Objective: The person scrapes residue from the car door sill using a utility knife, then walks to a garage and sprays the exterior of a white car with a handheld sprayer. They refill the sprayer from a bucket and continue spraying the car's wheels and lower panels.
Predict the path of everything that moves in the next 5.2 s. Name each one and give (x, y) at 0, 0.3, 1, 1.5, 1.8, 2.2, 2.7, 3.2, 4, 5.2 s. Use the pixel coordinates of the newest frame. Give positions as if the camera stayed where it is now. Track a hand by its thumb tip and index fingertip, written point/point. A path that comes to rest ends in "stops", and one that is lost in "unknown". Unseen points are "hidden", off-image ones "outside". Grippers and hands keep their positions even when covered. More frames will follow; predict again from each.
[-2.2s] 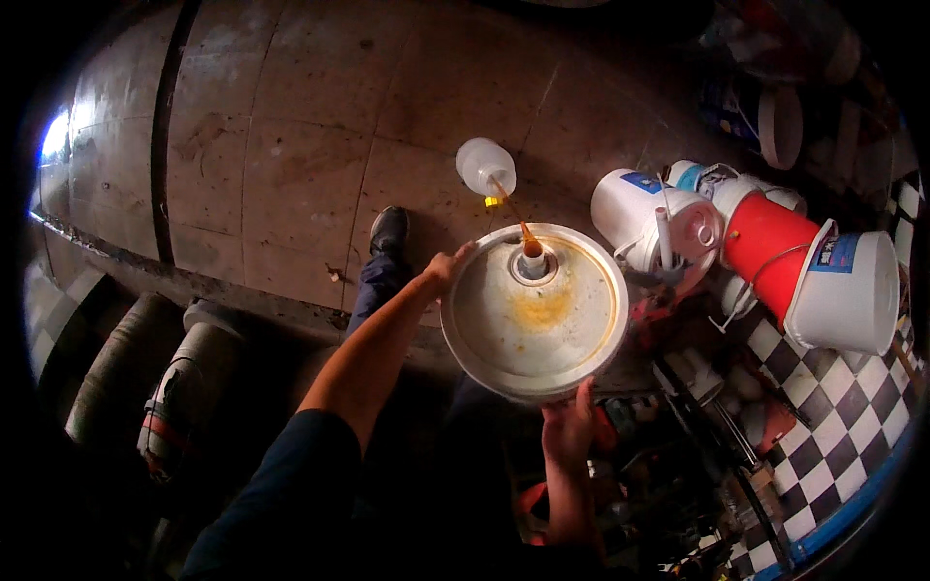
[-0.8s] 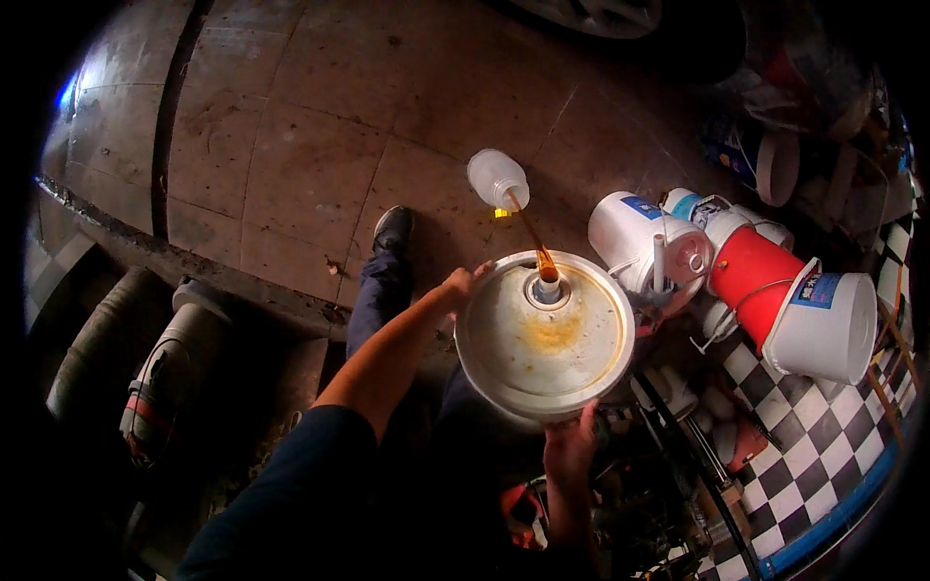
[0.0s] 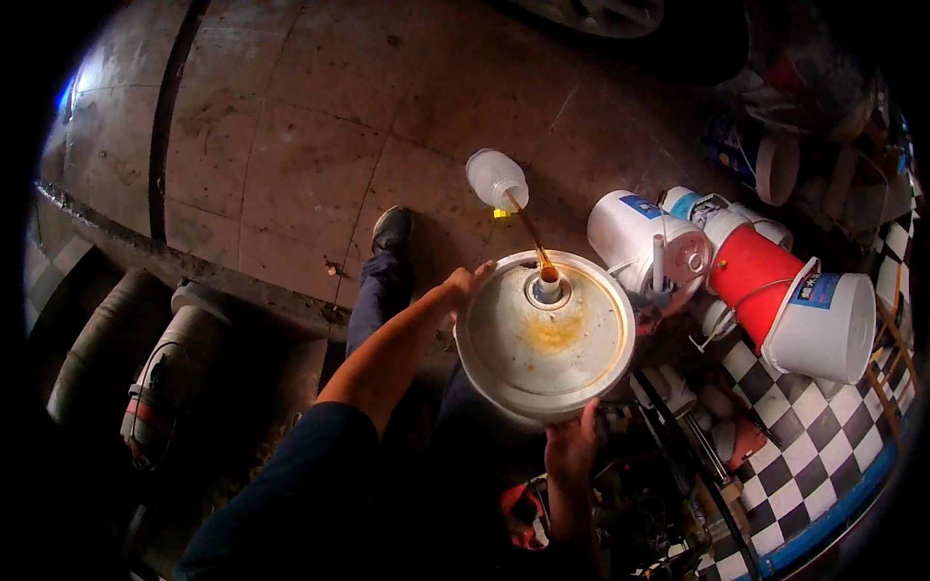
white lidded pail with spout: (543, 336) (545, 337) (570, 338) (599, 349) (597, 358) (596, 350) stops
translucent white sprayer bottle with yellow handle: (497, 180) (497, 180) (497, 180) (497, 180) (497, 180) (497, 180) (497, 180) (497, 180) (497, 180) (447, 196)
small white spout cap: hidden hidden hidden hidden hidden hidden hidden (674, 315) (631, 369) (644, 378)
left hand: (493, 264)/(482, 291) (494, 263)/(476, 291) (539, 300)/(514, 286) (589, 330)/(577, 311) (593, 342)/(586, 317) (511, 316)/(494, 308) (457, 250)/(447, 246) (448, 257)/(442, 255) (442, 256)/(434, 250) (445, 218)/(437, 224)
right hand: (600, 408)/(577, 386) (596, 410)/(578, 387) (582, 381)/(575, 373) (580, 386)/(589, 381) (566, 384)/(581, 388) (589, 387)/(591, 385) (667, 302)/(677, 303) (658, 306)/(670, 305) (609, 371)/(630, 367) (635, 299)/(629, 289)

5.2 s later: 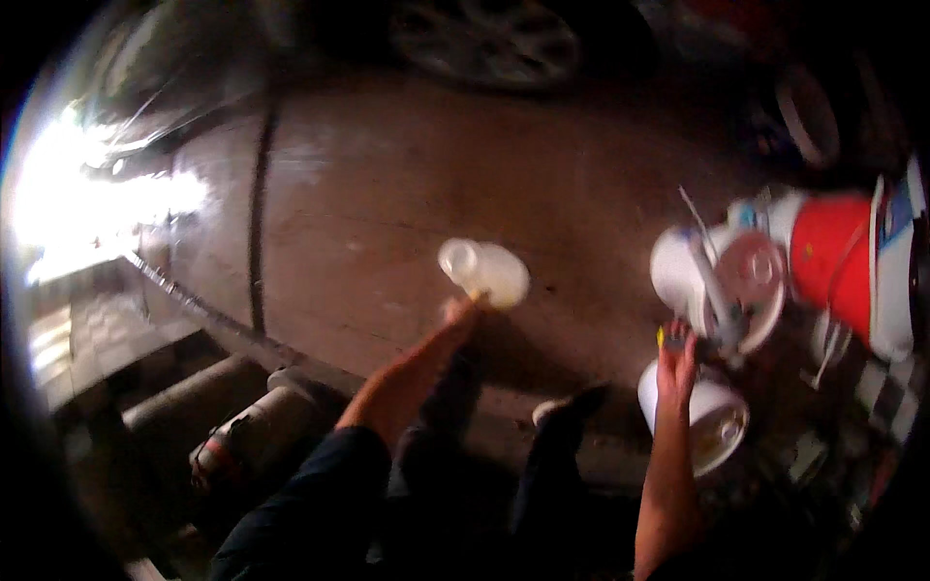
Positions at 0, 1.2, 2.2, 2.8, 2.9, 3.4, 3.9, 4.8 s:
translucent white sprayer bottle with yellow handle: (487, 272) hidden (108, 288) (113, 273) (113, 267) (95, 242) (102, 228) (101, 134)
yellow and grey sprayer pump head with wand: (727, 320) (120, 200) (102, 184) (88, 180) (87, 178) (81, 184) (87, 155) (113, 92)
left hand: (491, 293)/(489, 302) (168, 349)/(187, 357) (114, 274)/(121, 277) (119, 266)/(123, 265) (118, 265)/(121, 264) (99, 249)/(102, 247) (106, 230)/(108, 230) (103, 136)/(105, 139)
right hand: (701, 337)/(694, 329) (128, 195)/(128, 187) (103, 182)/(106, 174) (88, 181)/(89, 176) (87, 180)/(88, 175) (82, 185)/(85, 181) (85, 162)/(88, 159) (109, 100)/(109, 99)

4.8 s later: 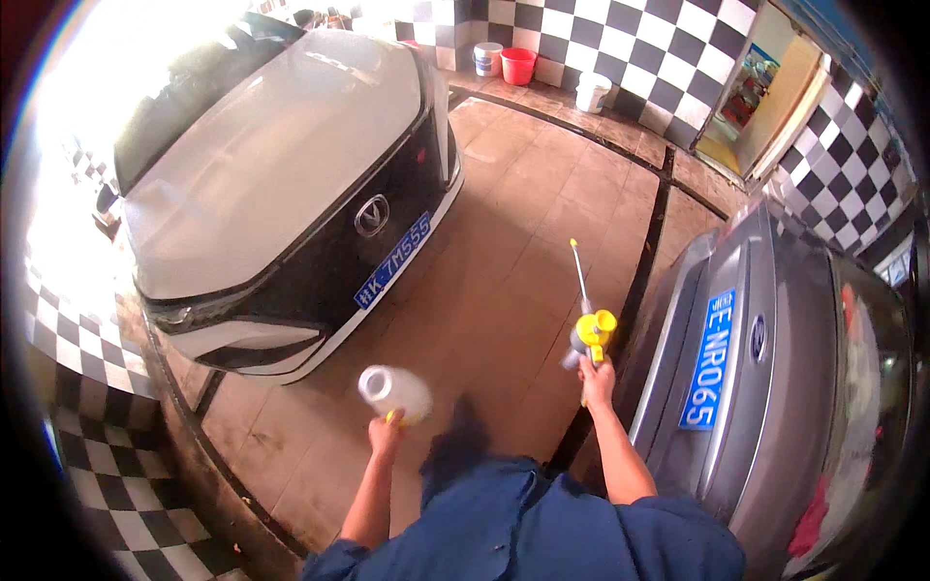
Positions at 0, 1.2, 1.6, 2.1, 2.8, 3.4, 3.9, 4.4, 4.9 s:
translucent white sprayer bottle with yellow handle: (397, 394) (509, 92) (474, 73) (422, 59) (371, 64) (339, 61) (320, 58) (324, 70) (328, 70)
yellow and grey sprayer pump head with wand: (593, 330) (623, 193) (560, 106) (504, 47) (444, 53) (376, 32) (352, 35) (348, 47) (340, 49)
left hand: (402, 410)/(403, 422) (512, 98)/(507, 110) (472, 80)/(471, 87) (422, 67)/(424, 72) (370, 74)/(374, 77) (340, 68)/(343, 70) (321, 64)/(323, 67) (325, 74)/(326, 77) (337, 49)/(340, 52)
right hand: (585, 358)/(590, 360) (621, 199)/(625, 202) (587, 154)/(590, 160) (505, 53)/(510, 55) (446, 53)/(451, 54) (379, 32)/(382, 32) (354, 34)/(357, 35) (346, 45)/(350, 46) (338, 46)/(340, 46)

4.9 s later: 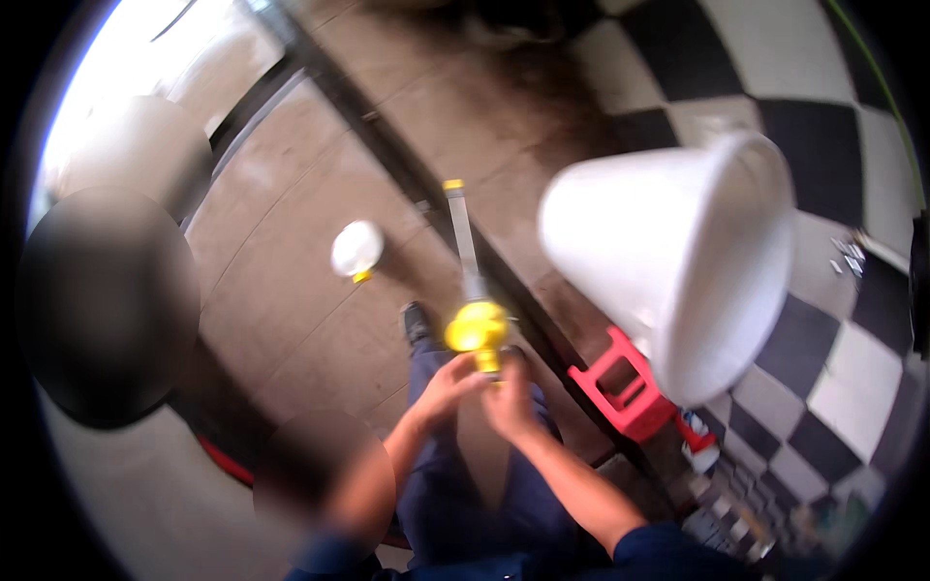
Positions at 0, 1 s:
yellow and grey sprayer pump head with wand: (477, 330) (489, 363)
left hand: (467, 369)/(472, 356) (521, 395)/(509, 376)
right hand: (479, 379)/(492, 363) (860, 253)/(858, 253)

